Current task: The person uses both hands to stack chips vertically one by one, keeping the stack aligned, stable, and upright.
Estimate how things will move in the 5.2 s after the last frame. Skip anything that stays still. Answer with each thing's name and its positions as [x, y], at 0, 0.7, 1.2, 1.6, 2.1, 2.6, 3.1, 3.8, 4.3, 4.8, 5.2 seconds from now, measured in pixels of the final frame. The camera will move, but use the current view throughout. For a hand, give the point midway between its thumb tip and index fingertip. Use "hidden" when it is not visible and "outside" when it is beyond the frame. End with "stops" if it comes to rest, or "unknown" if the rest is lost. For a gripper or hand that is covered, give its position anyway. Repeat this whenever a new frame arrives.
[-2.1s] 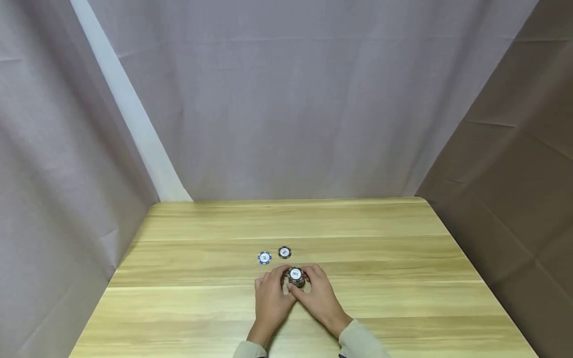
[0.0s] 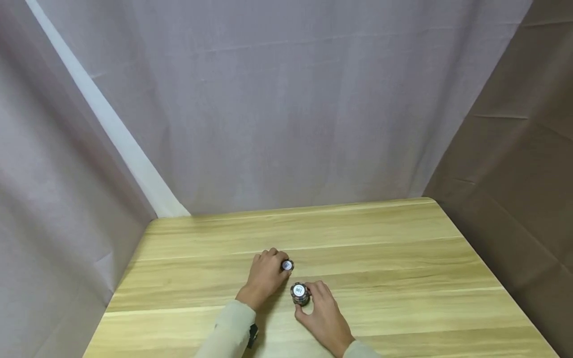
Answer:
black poker chip: [287, 266] [286, 269] [286, 271] [294, 280] [300, 288] stops
left hand: [298, 265] [295, 268] [297, 271] [305, 279] [310, 288] [311, 286] [292, 266] [277, 272] [276, 273] [274, 280] [278, 278]

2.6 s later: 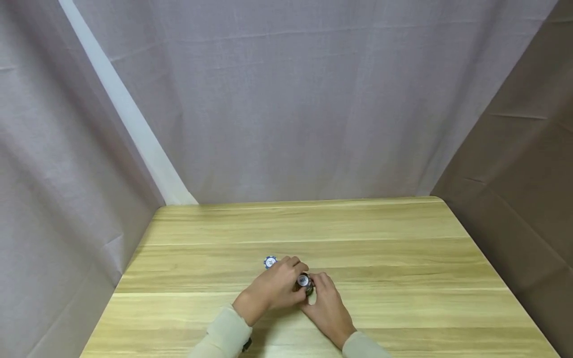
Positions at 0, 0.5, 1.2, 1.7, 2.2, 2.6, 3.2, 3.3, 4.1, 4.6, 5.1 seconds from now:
blue poker chip: [270, 263] [271, 263] [271, 265] [270, 265] [269, 270] [273, 268] [292, 272] [294, 274] [303, 281] stops
left hand: [315, 278] [297, 258] [281, 264] [280, 264] [278, 271] [283, 269] [302, 271] [304, 272] [312, 282] stops

